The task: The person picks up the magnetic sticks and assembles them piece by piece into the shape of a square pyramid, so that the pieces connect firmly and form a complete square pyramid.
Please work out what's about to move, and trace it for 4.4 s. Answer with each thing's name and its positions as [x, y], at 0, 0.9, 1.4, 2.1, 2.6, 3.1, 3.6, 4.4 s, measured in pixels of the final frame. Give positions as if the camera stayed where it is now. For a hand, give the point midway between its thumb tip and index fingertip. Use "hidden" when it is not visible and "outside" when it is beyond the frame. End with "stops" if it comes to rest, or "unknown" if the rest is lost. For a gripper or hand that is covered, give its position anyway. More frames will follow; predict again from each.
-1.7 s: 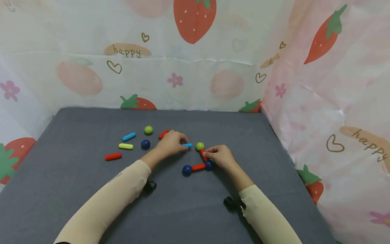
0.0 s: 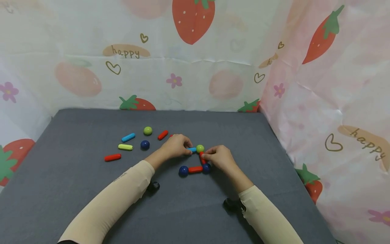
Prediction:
dark blue magnetic ball: [145, 145] [145, 145] [145, 145] [145, 145] [145, 145] [145, 144] [145, 145] [159, 144]
left hand: [191, 149] [191, 150] [190, 145] [162, 134] [149, 136] [147, 141] [148, 142] [161, 143]
right hand: [201, 153] [197, 146] stops

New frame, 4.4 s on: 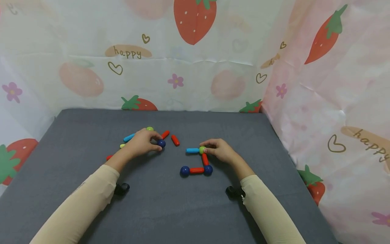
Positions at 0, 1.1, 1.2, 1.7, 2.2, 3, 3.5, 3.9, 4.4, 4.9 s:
dark blue magnetic ball: [161, 144] [181, 151] stops
left hand: [163, 143] [181, 149] [182, 150] [182, 152] [181, 150] [175, 149] [159, 147] [139, 147] [125, 149] [122, 155]

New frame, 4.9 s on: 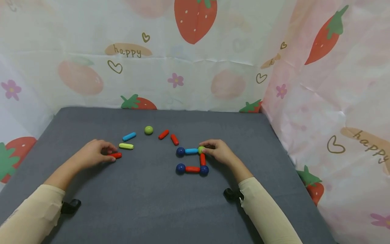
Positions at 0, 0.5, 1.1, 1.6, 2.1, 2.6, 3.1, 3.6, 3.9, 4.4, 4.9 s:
red magnetic stick: [115, 156] [115, 156] [129, 148] [144, 144] [157, 147] [167, 152] [173, 156] [176, 156] [177, 155] [180, 156] [180, 159]
left hand: [121, 154] [121, 156] [132, 149] [146, 146] [158, 148] [167, 151] [173, 154] [175, 154] [177, 154] [179, 156] [179, 158]

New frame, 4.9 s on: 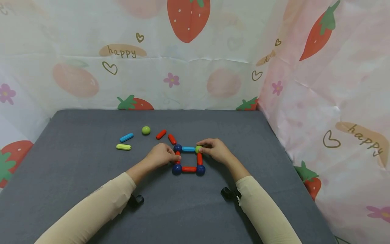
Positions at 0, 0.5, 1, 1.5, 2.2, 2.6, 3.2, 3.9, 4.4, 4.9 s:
yellow-green magnetic stick: [123, 146] [123, 146] [123, 146] [123, 146] [123, 146] [123, 146] [123, 147] [134, 142] [145, 144] [158, 150]
left hand: [177, 157] [177, 157] [174, 157] [171, 160] [140, 144] [131, 144] [129, 146] [138, 142] [149, 145] [160, 150]

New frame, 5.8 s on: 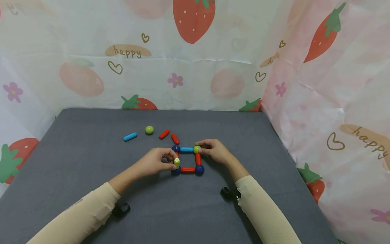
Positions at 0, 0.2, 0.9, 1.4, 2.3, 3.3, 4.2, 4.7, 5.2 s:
light blue magnetic stick: [187, 150] [187, 150] [187, 150] [187, 150] [187, 150] [185, 150] [181, 154] [179, 159] [180, 161]
dark blue magnetic ball: [176, 149] [176, 149] [176, 149] [176, 149] [176, 149] [175, 151] [172, 161] [176, 169] [179, 172]
red magnetic stick: [177, 156] [177, 156] [177, 156] [177, 156] [177, 156] [175, 161] [180, 169] [188, 173] [191, 173]
yellow-green magnetic stick: [177, 163] [177, 162] [178, 161] [178, 162] [177, 162] [179, 164] [190, 169] [199, 167] [203, 166]
left hand: [176, 161] [176, 161] [178, 160] [177, 160] [176, 147] [175, 149] [172, 158] [174, 166] [176, 170]
right hand: [194, 146] [194, 146] [194, 146] [194, 146] [194, 146] [198, 158] [200, 158] [199, 151] [198, 149]

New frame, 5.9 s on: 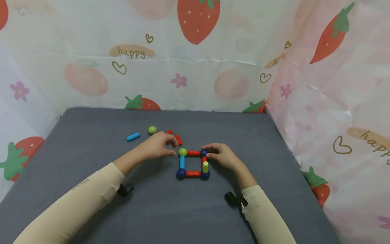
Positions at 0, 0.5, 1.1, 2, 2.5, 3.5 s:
red magnetic stick: [178, 140] [178, 140] [179, 140] [180, 135] [179, 138] [182, 165]
left hand: [176, 149] [179, 137] [179, 139] [180, 136] [179, 140] [181, 164]

